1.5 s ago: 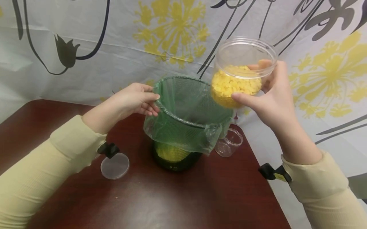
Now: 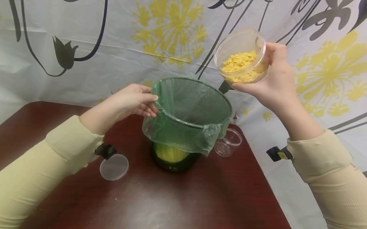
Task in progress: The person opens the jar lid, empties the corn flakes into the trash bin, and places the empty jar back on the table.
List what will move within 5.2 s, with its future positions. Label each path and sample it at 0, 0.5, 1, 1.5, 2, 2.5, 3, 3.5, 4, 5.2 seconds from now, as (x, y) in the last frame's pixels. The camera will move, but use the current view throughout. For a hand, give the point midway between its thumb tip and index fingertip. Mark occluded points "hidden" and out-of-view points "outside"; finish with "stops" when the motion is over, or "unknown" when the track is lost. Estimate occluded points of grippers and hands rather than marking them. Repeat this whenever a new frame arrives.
large clear plastic jar: (241, 59) (239, 58) (238, 59) (237, 61) (236, 62) (235, 64) (235, 65) (234, 66) (232, 67) (228, 69)
right hand: (250, 66) (249, 65) (248, 64) (247, 64) (246, 65) (247, 65) (247, 66) (247, 66) (245, 65) (239, 70)

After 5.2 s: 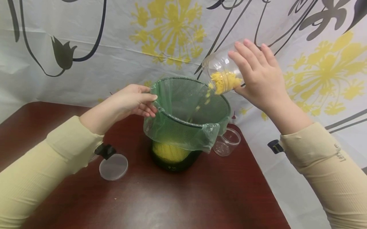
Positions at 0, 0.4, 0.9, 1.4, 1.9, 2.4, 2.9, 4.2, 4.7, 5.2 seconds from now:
large clear plastic jar: (227, 69) (224, 69) (223, 70) (221, 72) (218, 74) (216, 77) (214, 82) (220, 88) (220, 88) (221, 84)
right hand: (238, 70) (235, 70) (232, 71) (228, 71) (226, 72) (226, 78) (224, 84) (230, 90) (229, 90) (228, 84)

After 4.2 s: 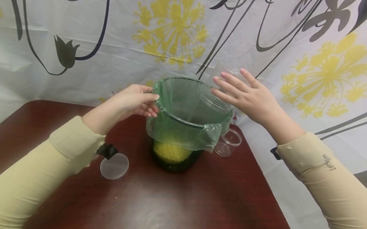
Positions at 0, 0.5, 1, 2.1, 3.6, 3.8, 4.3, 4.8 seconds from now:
large clear plastic jar: (222, 88) (222, 88) (223, 84) (251, 78) (257, 105) (254, 113) (249, 124) (242, 137)
right hand: (232, 90) (231, 90) (231, 85) (260, 80) (261, 110) (259, 116) (253, 127) (248, 139)

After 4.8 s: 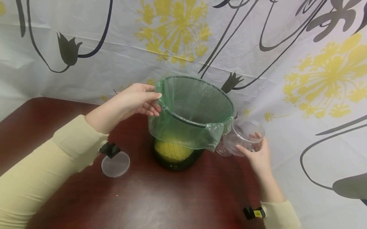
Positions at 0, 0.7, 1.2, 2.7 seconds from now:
large clear plastic jar: (244, 137) (237, 147) (230, 154) (224, 161)
right hand: (250, 140) (244, 150) (237, 156) (232, 163)

